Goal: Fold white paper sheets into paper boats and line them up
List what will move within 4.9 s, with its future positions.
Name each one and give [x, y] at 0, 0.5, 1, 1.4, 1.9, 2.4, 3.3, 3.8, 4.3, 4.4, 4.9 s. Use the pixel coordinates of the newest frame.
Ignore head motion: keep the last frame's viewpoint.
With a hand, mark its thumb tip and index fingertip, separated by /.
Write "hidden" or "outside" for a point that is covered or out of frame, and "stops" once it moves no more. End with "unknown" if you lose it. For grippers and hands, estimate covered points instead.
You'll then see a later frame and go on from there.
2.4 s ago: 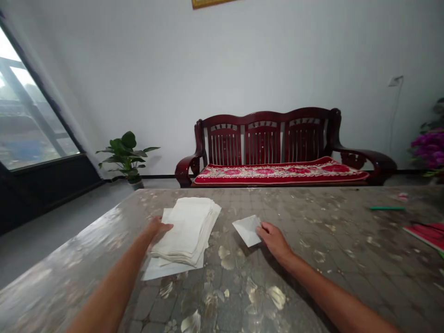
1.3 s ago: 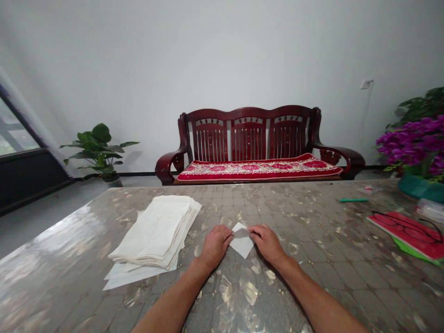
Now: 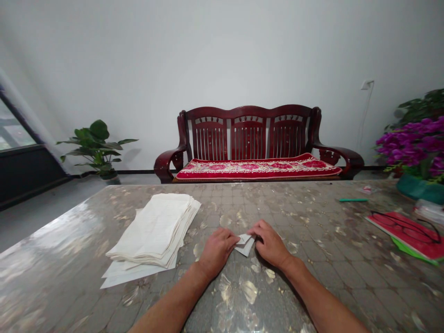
folded white paper sheet: [245, 244] [244, 244] [242, 243] [240, 232] [238, 232] [241, 235] [235, 227] [235, 223] stops
left hand: [237, 244]/[241, 243] [236, 245]/[237, 246] [232, 241]/[230, 243] [235, 233]/[236, 233] [235, 239]/[236, 239] [226, 238]/[230, 237] [237, 229]/[230, 216] [238, 227]/[234, 218] [239, 225]/[238, 216] [240, 224]/[240, 216] [239, 221]/[239, 213]
right hand: [260, 242]/[246, 234] [248, 241]/[249, 234] [249, 239]/[249, 234] [246, 232]/[243, 232] [244, 237]/[237, 235] [260, 240]/[246, 233] [241, 237]/[236, 231] [235, 239]/[231, 223] [239, 230]/[237, 218] [240, 228]/[237, 218] [236, 223]/[235, 214]

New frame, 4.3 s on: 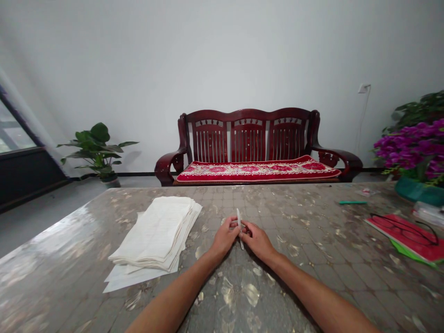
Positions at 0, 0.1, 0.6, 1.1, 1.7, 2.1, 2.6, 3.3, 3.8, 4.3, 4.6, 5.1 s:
folded white paper sheet: [240, 228] [241, 227] [238, 225] [239, 225] [238, 228] [238, 229] [240, 227] [233, 227] [229, 228] [235, 237] [234, 237] [238, 234]
left hand: [240, 228]/[240, 219] [241, 227]/[241, 219] [240, 224]/[240, 216] [239, 224]/[239, 216] [229, 226]/[235, 223] [226, 230]/[234, 228] [233, 226]/[237, 218] [234, 224]/[235, 220] [229, 224]/[230, 220] [236, 230]/[236, 229] [233, 230]/[234, 230] [233, 231]/[239, 227]
right hand: [240, 233]/[238, 221] [241, 231]/[239, 221] [237, 226]/[236, 217] [242, 228]/[236, 217] [246, 226]/[240, 219] [245, 226]/[239, 222] [244, 225]/[239, 215] [239, 228]/[237, 227] [237, 235]/[231, 225] [240, 220]/[237, 227] [238, 221]/[238, 228] [243, 221]/[243, 226]

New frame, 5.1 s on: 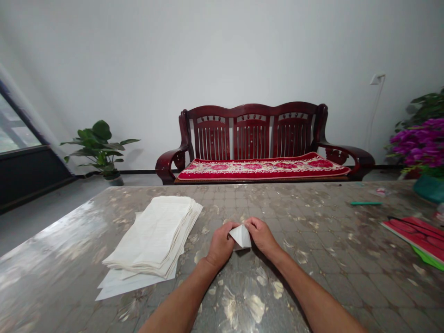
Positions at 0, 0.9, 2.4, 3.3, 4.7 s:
folded white paper sheet: [241, 237] [236, 229] [240, 238] stops
left hand: [235, 234]/[241, 230] [225, 228]/[227, 224] [235, 245]/[243, 238] [232, 239]/[234, 241] [227, 232]/[228, 232]
right hand: [246, 223]/[245, 229] [247, 229]/[242, 219] [246, 242]/[239, 241] [245, 235]/[244, 240] [243, 236]/[239, 233]

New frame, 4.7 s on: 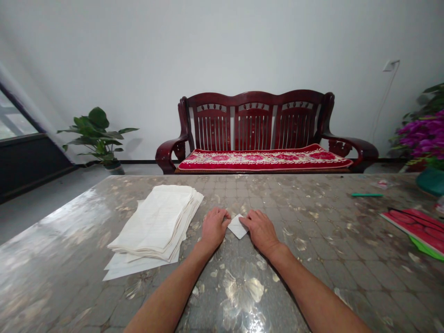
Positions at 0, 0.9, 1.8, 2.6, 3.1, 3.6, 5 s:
folded white paper sheet: [238, 227] [240, 227] [245, 213] [242, 218] stops
left hand: [228, 220]/[229, 220] [236, 221]/[243, 214] [243, 219]/[238, 214] [239, 223]/[239, 225] [235, 215]/[232, 219] [235, 216]/[230, 219] [237, 223]/[244, 215]
right hand: [244, 224]/[240, 221] [252, 225]/[244, 224] [251, 215]/[252, 221] [249, 223]/[248, 224] [250, 215]/[252, 220] [251, 215]/[253, 220] [251, 216]/[250, 215]

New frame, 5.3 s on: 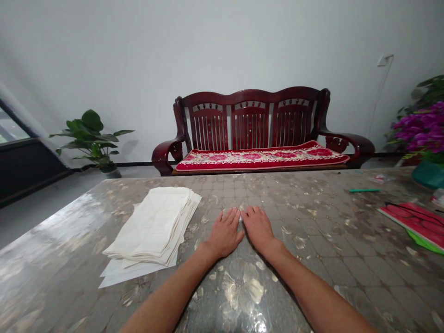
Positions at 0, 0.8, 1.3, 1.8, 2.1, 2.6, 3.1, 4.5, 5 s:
folded white paper sheet: [241, 216] [241, 213] [241, 213] [239, 215] [238, 215] [237, 216] [236, 218] [237, 226] [237, 228]
left hand: [243, 231]/[242, 213] [243, 228]/[238, 211] [243, 229]/[239, 212] [239, 232]/[234, 213] [239, 231]/[232, 215] [237, 231]/[233, 214] [238, 234]/[232, 216] [229, 225]/[231, 223] [232, 224]/[233, 224]
right hand: [245, 219]/[242, 215] [251, 222]/[247, 216] [248, 221]/[241, 212] [251, 223]/[245, 216] [251, 222]/[244, 215] [247, 223]/[241, 215] [250, 227]/[242, 219] [247, 224]/[243, 222] [241, 224]/[238, 226]

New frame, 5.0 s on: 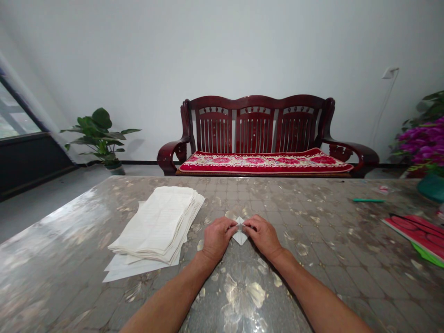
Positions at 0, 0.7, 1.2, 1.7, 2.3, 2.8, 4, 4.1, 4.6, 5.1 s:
folded white paper sheet: [240, 231] [240, 223] [240, 214] [239, 215] [235, 217] [238, 218] [242, 227] stops
left hand: [236, 227]/[237, 227] [226, 217]/[226, 217] [220, 211]/[220, 212] [222, 209]/[220, 212] [224, 212]/[224, 215] [229, 214]/[227, 216] [237, 236]/[238, 234] [240, 238]/[239, 234] [243, 243]/[241, 224] [239, 244]/[236, 224]
right hand: [245, 227]/[241, 229] [252, 217]/[250, 219] [259, 210]/[259, 212] [258, 212]/[257, 212] [245, 224]/[243, 221] [249, 223]/[250, 219] [252, 231]/[249, 234] [253, 234]/[249, 234] [246, 238]/[242, 222] [249, 239]/[249, 220]

